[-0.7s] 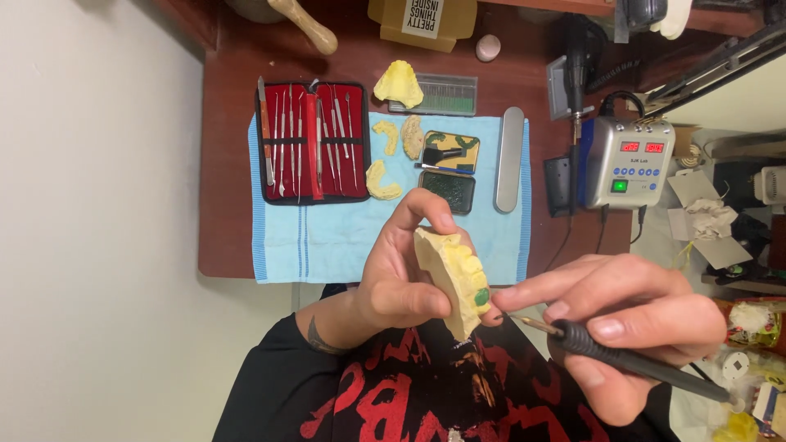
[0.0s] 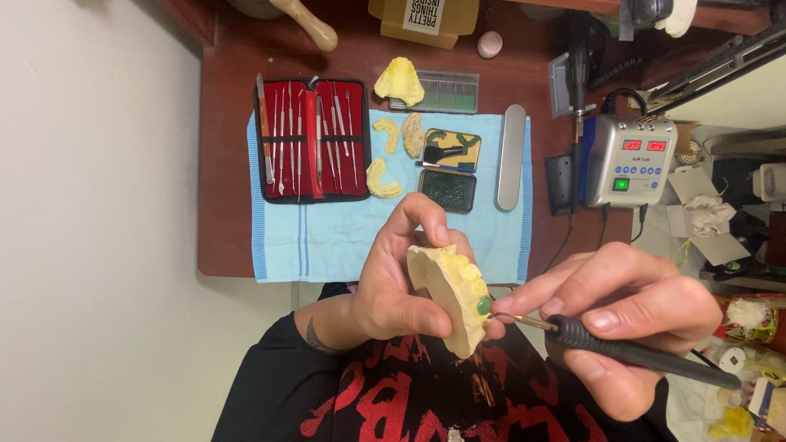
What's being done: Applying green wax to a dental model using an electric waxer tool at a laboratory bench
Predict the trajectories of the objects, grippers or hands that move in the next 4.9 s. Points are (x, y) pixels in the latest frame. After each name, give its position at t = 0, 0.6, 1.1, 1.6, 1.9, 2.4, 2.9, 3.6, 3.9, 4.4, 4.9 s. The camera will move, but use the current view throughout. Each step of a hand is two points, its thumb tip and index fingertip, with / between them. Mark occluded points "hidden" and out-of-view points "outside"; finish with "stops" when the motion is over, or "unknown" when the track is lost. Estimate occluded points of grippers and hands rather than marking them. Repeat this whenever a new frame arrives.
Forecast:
black electric waxer pen: (623, 354) (616, 352) (614, 348) (611, 346) (607, 345) stops
right hand: (582, 346)/(601, 322) (574, 349)/(592, 327) (572, 348)/(588, 322) (568, 348)/(583, 318) (565, 349)/(579, 316) (562, 341)/(576, 312) (563, 344)/(580, 313) (565, 342)/(574, 309) (567, 338)/(575, 305) (568, 343)/(581, 312) (566, 343)/(578, 314)

